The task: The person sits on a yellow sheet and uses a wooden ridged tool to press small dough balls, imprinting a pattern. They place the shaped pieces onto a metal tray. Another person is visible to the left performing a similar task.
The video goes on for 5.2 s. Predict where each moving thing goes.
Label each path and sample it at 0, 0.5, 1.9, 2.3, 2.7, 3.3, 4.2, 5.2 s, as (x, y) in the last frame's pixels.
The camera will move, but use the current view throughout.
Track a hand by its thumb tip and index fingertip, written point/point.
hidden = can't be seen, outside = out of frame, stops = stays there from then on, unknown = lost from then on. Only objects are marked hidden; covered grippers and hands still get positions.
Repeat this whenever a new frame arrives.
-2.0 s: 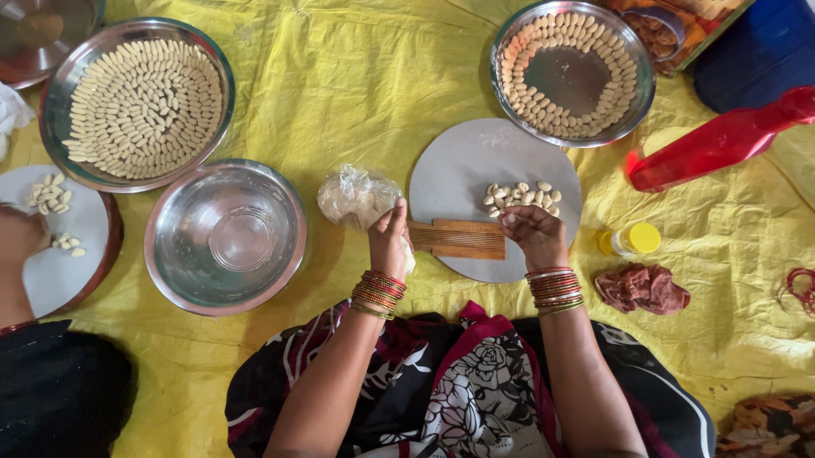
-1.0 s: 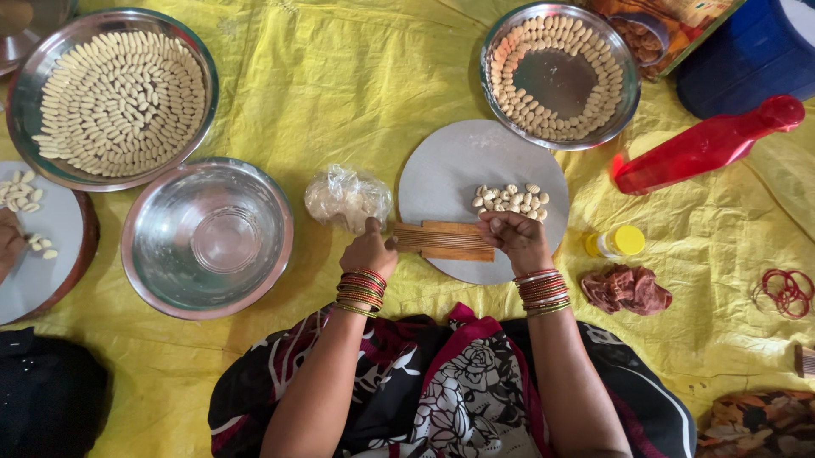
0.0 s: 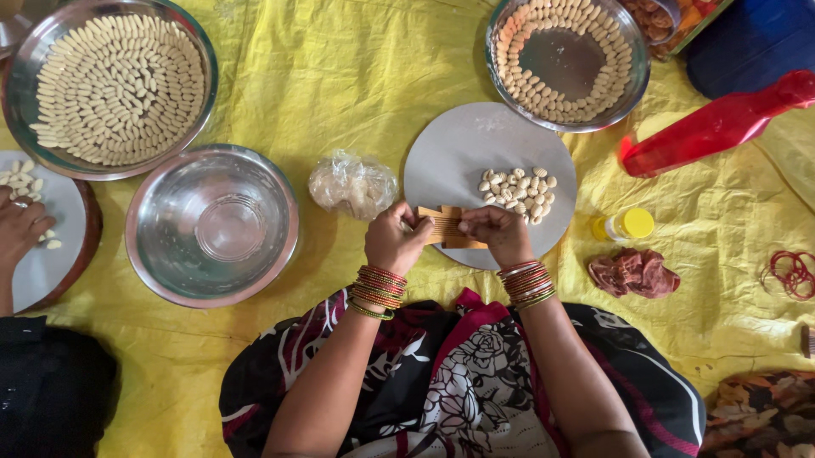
small dough ball: (465, 225) (463, 226) (482, 229) (487, 229) (476, 232) (520, 215) (520, 220) hidden
left hand: (431, 220)/(417, 228) (428, 219)/(411, 227) (421, 223)/(406, 231) (421, 224)/(405, 231) (422, 221)/(404, 228) (401, 223)/(388, 223) (445, 222)/(442, 199) (443, 230)/(430, 194)
right hand: (469, 227)/(465, 217) (471, 228)/(469, 220) (494, 232)/(491, 226) (498, 233)/(495, 227) (477, 234)/(489, 222) (538, 203)/(532, 197) (448, 246)/(445, 239) (490, 216)/(485, 202)

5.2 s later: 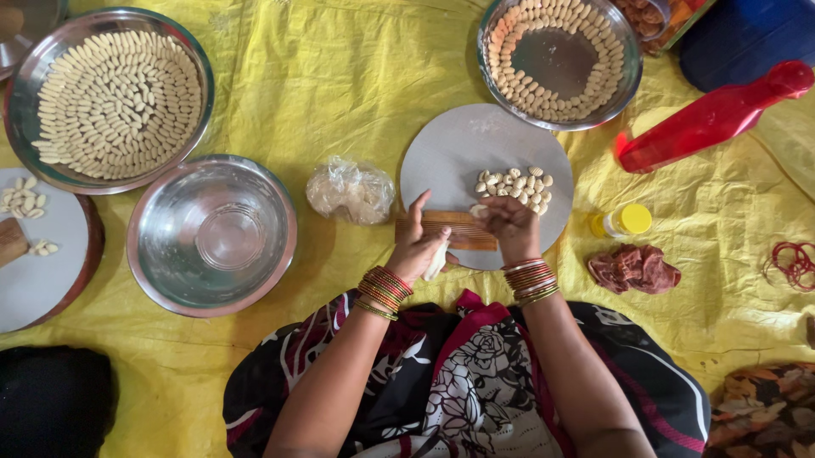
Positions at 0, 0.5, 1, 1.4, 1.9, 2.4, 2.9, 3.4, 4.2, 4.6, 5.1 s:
lump of pale dough: (436, 261) (399, 251) hidden hidden hidden hidden hidden hidden hidden hidden hidden
small dough ball: (479, 210) (496, 206) (502, 206) (507, 209) (496, 211) (490, 204) (459, 226) (460, 228) (473, 228) (477, 229) (480, 229)
left hand: (442, 229)/(429, 195) (397, 202)/(397, 220) (434, 229)/(414, 220) (409, 229)/(386, 211) (410, 230)/(392, 224) (425, 218)/(412, 231) stops
right hand: (489, 215)/(483, 202) (499, 208)/(498, 200) (496, 208)/(494, 206) (515, 193)/(498, 213) (504, 215)/(490, 194) (496, 212)/(487, 201) (459, 226)/(457, 218) (465, 230)/(463, 224) (479, 232)/(478, 223) (488, 232)/(485, 225) (485, 226)/(490, 221)

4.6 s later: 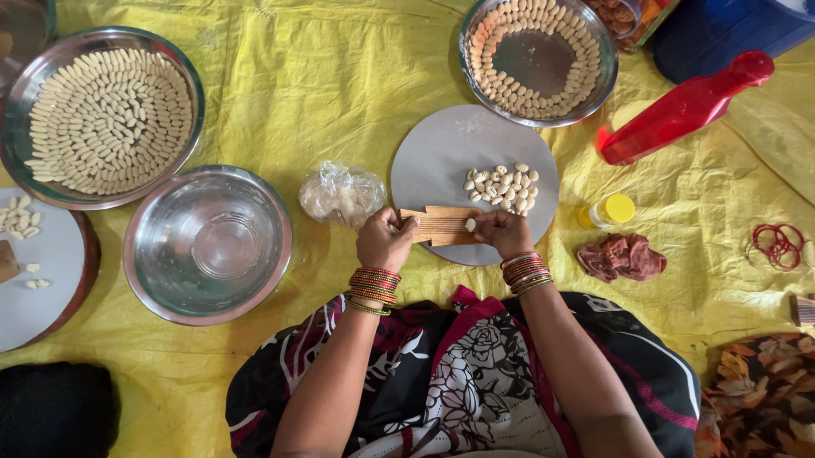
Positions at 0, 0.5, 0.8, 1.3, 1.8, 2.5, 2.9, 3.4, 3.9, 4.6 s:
lump of pale dough: hidden hidden hidden hidden (419, 260) (429, 258) (425, 257) (408, 247) hidden hidden
small dough ball: hidden hidden hidden hidden hidden hidden (459, 214) (473, 200) (485, 200) (493, 193)
left hand: (417, 218)/(402, 232) (416, 218)/(402, 231) (408, 217)/(392, 230) (407, 209)/(398, 213) (419, 212)/(416, 204) (441, 222)/(433, 203) (434, 228)/(426, 205) (394, 199)/(410, 225) (387, 225)/(372, 207) (417, 217)/(396, 234)
right hand: (481, 226)/(478, 220) (477, 220)/(482, 215) (479, 228)/(482, 222) (509, 195)/(509, 183) (429, 251)/(422, 235) (451, 231)/(440, 228) (466, 214)/(459, 207) (483, 203)/(476, 198) (485, 197)/(477, 201) (492, 187)/(480, 210)

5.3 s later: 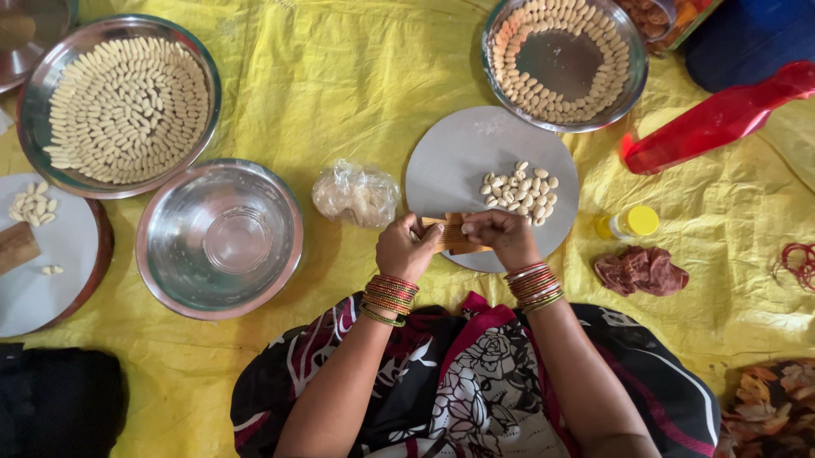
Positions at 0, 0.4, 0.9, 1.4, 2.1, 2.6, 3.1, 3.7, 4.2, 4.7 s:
small dough ball: (466, 228) (467, 230) (472, 228) (480, 230) (490, 230) (495, 236) hidden hidden hidden hidden
left hand: (441, 226)/(422, 241) (439, 227)/(423, 239) (436, 225)/(421, 237) (433, 228)/(417, 241) (430, 228)/(412, 242) (425, 228)/(403, 243) (423, 217)/(406, 214) (452, 229)/(449, 213) (449, 229)/(443, 213) (458, 235)/(451, 215)
right hand: (473, 229)/(467, 220) (474, 230)/(471, 223) (480, 232)/(479, 224) (488, 233)/(487, 225) (505, 233)/(499, 229) (493, 237)/(499, 230) (540, 204)/(536, 190) (448, 251)/(444, 249) (453, 244)/(444, 234) (485, 223)/(476, 214)

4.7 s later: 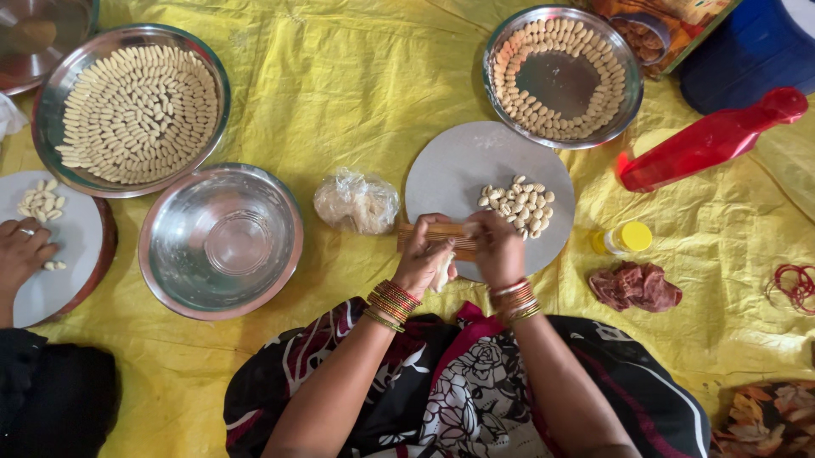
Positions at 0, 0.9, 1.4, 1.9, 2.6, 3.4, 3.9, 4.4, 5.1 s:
lump of pale dough: (442, 270) (413, 260) (411, 259) hidden hidden hidden (408, 238) stops
small dough ball: hidden (491, 220) (488, 223) (494, 220) (496, 219) (494, 224) (491, 222) (459, 234) (467, 237)
left hand: (455, 240)/(449, 221) (404, 208)/(411, 238) (409, 213)/(415, 241) (420, 218)/(424, 241) (420, 223)/(425, 237) (413, 237)/(396, 231) (427, 225)/(424, 235) stops
right hand: (482, 230)/(473, 221) (490, 217)/(484, 224) (489, 228)/(482, 223) (499, 215)/(489, 214) (496, 215)/(493, 216) (492, 220)/(485, 222) (493, 222)/(489, 216) (463, 235)/(462, 226) (474, 240)/(474, 232)

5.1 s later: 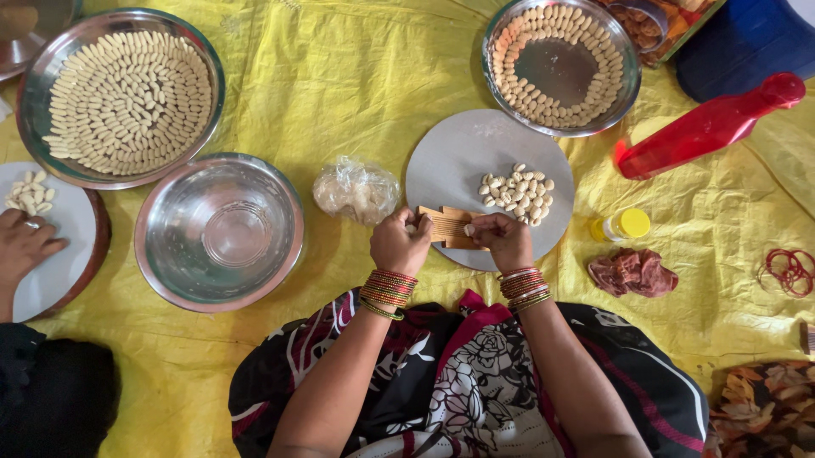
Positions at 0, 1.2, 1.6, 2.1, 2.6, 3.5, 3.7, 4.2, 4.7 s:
lump of pale dough: (411, 228) (410, 229) (408, 227) hidden hidden (441, 253) (442, 254) (441, 258) hidden
small dough ball: (470, 229) (493, 234) (505, 233) (515, 230) (518, 151) stops
small dough ball: hidden hidden hidden hidden hidden hidden (458, 233) (530, 203) (529, 201)
left hand: (428, 217)/(420, 224) (427, 217)/(416, 228) (427, 214)/(415, 223) (415, 223)/(406, 234) (441, 218)/(434, 203) (450, 221)/(432, 194) (451, 225)/(431, 190) (453, 224)/(454, 208) (406, 217)/(396, 217)
right hand: (475, 232)/(474, 224) (501, 238)/(498, 232) (509, 235)/(502, 226) (514, 228)/(516, 224) (449, 257)/(441, 237) (471, 235)/(456, 228) (466, 236)/(453, 229) (532, 204)/(531, 190) (529, 200)/(526, 195)

